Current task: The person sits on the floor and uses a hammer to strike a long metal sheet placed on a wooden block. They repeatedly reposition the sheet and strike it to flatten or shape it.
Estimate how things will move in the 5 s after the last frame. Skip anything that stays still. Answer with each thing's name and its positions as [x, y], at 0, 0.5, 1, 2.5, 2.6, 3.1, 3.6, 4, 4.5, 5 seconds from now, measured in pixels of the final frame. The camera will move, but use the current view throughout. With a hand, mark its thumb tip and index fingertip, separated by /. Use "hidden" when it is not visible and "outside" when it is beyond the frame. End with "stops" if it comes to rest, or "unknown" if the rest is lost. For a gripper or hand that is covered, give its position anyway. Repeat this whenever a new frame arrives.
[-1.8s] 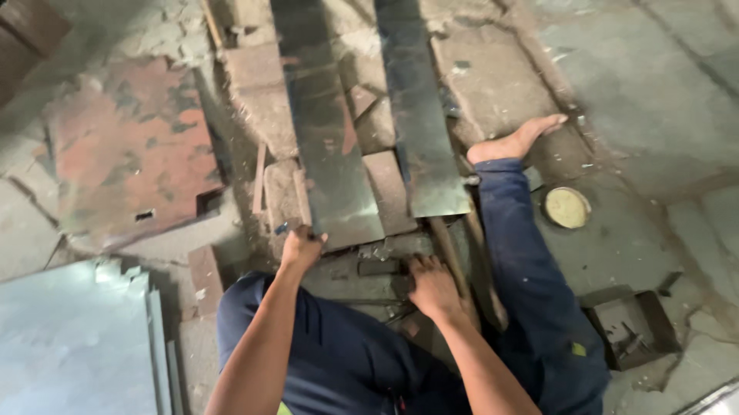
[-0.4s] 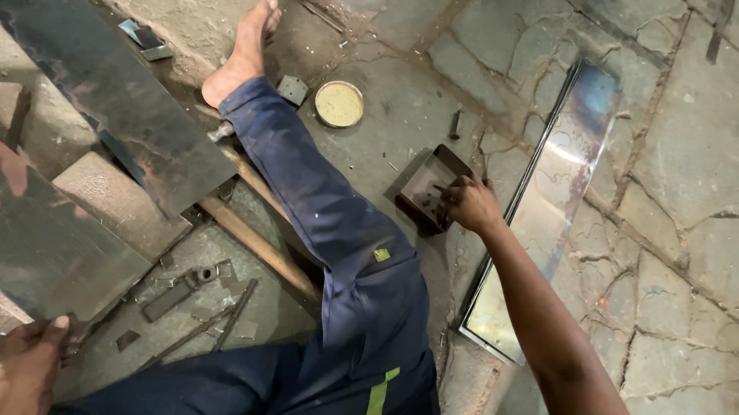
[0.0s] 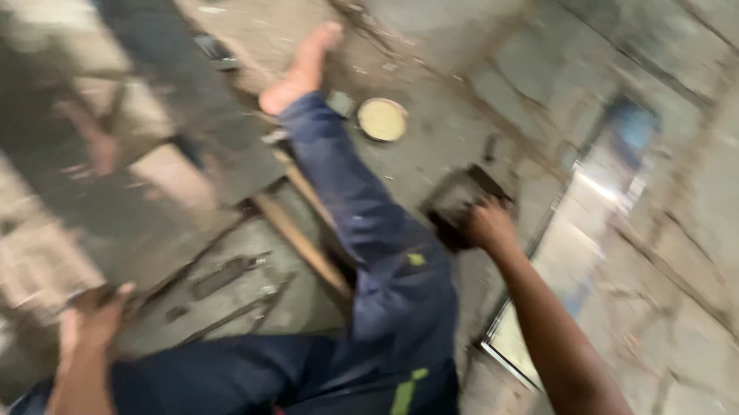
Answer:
long dark metal strip with reddish patch: [75, 179] [79, 172] [78, 181] [91, 179] [86, 178] [68, 168] [64, 162] [72, 166] [86, 177] [83, 174]
ball-peen hammer with thick wooden handle: [298, 240] [298, 240] [298, 240] [298, 240] [298, 240] [298, 240] [298, 240] [298, 240] [269, 215] [292, 214]
left hand: [139, 276]/[114, 279] [140, 260]/[129, 265] [130, 253]/[133, 258] [137, 262]/[130, 268] [136, 261]/[127, 268] [130, 259]/[126, 270] [134, 258]/[130, 270] [139, 260]/[135, 272] stops
right hand: [467, 222]/[476, 214] [392, 187]/[392, 177] [192, 262]/[192, 254] [297, 239]/[295, 232] [289, 249]/[287, 242] [242, 288]/[239, 281] [248, 273]/[248, 266] [243, 273]/[242, 265] [278, 228]/[286, 206] [307, 237]/[318, 210]

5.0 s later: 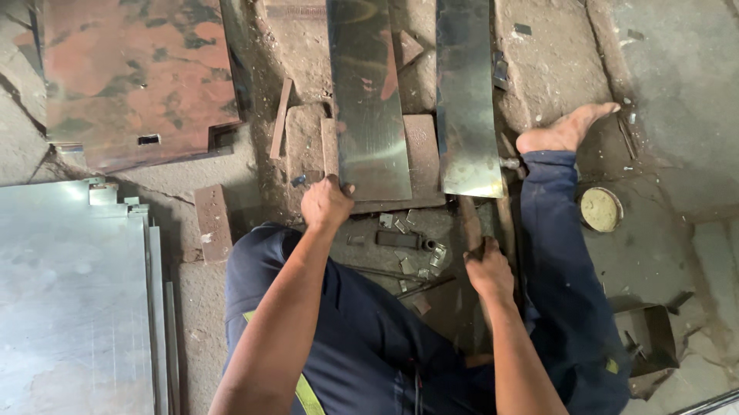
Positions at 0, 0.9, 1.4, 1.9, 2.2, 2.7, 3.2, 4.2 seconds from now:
long dark metal strip with reddish patch: [367, 101] [366, 93] [364, 68] [363, 104] [363, 89] [362, 62] [365, 53] [343, 57]
long dark metal strip with blue edge: [466, 99] [466, 99] [466, 99] [466, 99] [466, 99] [466, 99] [471, 51] [390, 57]
ball-peen hammer with thick wooden handle: [471, 231] [477, 247] [475, 245] [487, 254] [493, 255] [489, 262] stops
left hand: [351, 186]/[336, 190] [351, 182]/[337, 187] [348, 182]/[333, 185] [335, 184]/[315, 181] unknown
right hand: [467, 256]/[487, 241] [476, 285]/[496, 270] [470, 279]/[493, 270] [457, 282]/[471, 253] [455, 280]/[474, 269] [502, 219]/[497, 217] [497, 166]/[496, 175] [438, 183]/[444, 177]

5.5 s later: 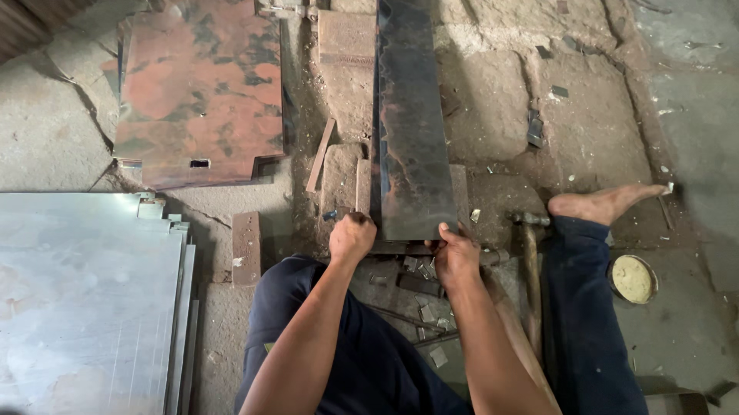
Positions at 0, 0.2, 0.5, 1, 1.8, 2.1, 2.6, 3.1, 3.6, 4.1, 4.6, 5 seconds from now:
long dark metal strip with blue edge: [411, 121] [410, 121] [407, 145] [405, 144] [403, 127] [404, 132] [404, 136] [403, 136] [405, 138] [405, 128] [405, 131] [404, 142]
left hand: [366, 219]/[365, 224] [366, 208]/[364, 221] [372, 213]/[364, 223] [377, 222]/[366, 227] [375, 222]/[365, 224] [376, 222]/[365, 226] [375, 223]/[366, 226] [376, 228]/[366, 228] stops
right hand: [442, 224]/[444, 216] [441, 224]/[443, 213] [428, 232]/[432, 231] [424, 234]/[441, 224] [420, 228]/[440, 216] [423, 230]/[441, 217] [433, 251]/[442, 231] [429, 252]/[440, 231] [426, 248]/[439, 234] [435, 230]/[439, 227] [433, 235]/[435, 229] [435, 240]/[435, 233]

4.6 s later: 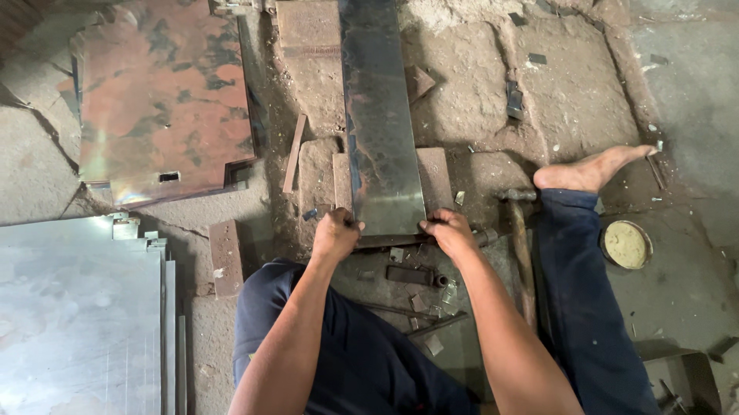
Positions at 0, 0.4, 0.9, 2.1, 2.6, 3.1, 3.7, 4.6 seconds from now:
long dark metal strip with blue edge: [379, 118] [379, 129] stops
ball-peen hammer with thick wooden handle: [487, 237] [487, 237] [487, 237] [487, 237] [487, 237] [487, 237] [487, 237] [494, 279]
right hand: [419, 221]/[420, 215] [421, 226]/[421, 219] [420, 224]/[423, 217] [427, 229]/[424, 220] [423, 224]/[424, 216] [422, 229]/[428, 212] [423, 228]/[430, 214] [498, 320]/[518, 307]

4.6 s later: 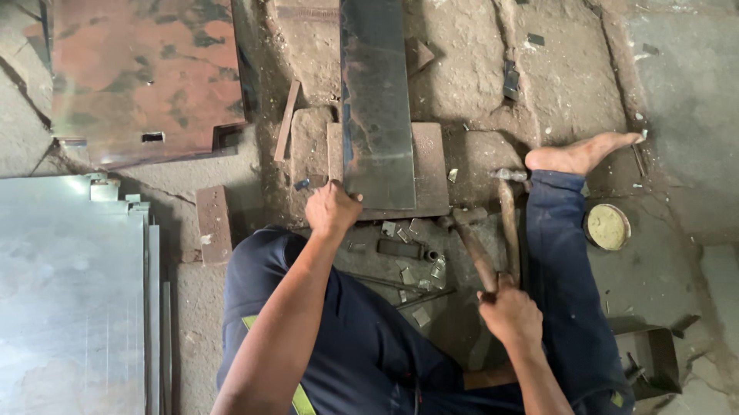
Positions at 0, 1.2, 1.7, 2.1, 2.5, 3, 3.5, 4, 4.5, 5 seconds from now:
long dark metal strip with blue edge: [376, 106] [380, 159] [378, 145] [377, 153] [380, 158] [380, 159] [379, 157] [379, 149] stops
ball-peen hammer with thick wooden handle: [479, 256] [435, 236] [443, 232] [476, 230] [476, 228] [476, 228] [476, 228] [476, 231] [427, 232] [473, 221]
right hand: [482, 295]/[501, 283] [438, 275]/[442, 277] [445, 268]/[453, 269] [468, 259]/[484, 260] [468, 257]/[487, 254] [468, 257]/[485, 256] [467, 259]/[481, 262] [475, 268]/[480, 263] [434, 264]/[445, 256] [469, 251]/[485, 247]

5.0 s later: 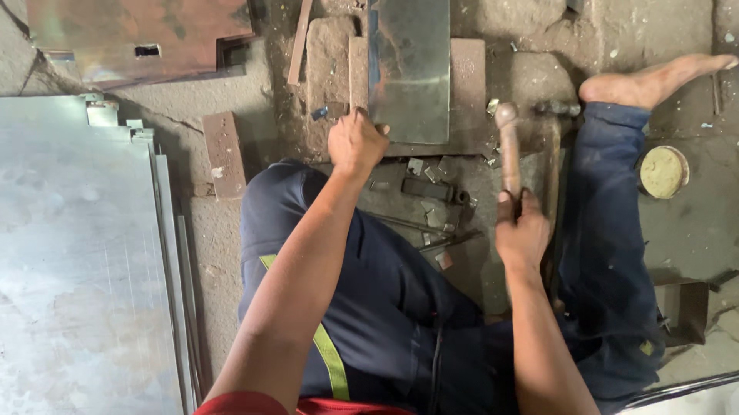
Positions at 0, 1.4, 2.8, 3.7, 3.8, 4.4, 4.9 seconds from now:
long dark metal strip with blue edge: [409, 71] [410, 63] [409, 47] [409, 35] [407, 38] [411, 35] [412, 41]
ball-peen hammer with thick wooden handle: [510, 159] [500, 182] [454, 172] [467, 175] [466, 173] [510, 152] [646, 180]
left hand: [386, 125]/[366, 128] [386, 130]/[367, 132] [388, 126]/[367, 125] [394, 118]/[386, 116] [379, 108]/[376, 88] [388, 105]/[385, 89] [388, 107]/[383, 93]
right hand: [502, 192]/[520, 188] [407, 146]/[420, 133] [456, 206]/[472, 201] [464, 206]/[476, 201] [465, 210]/[473, 209] [469, 201]/[483, 203] [506, 192]/[511, 186]

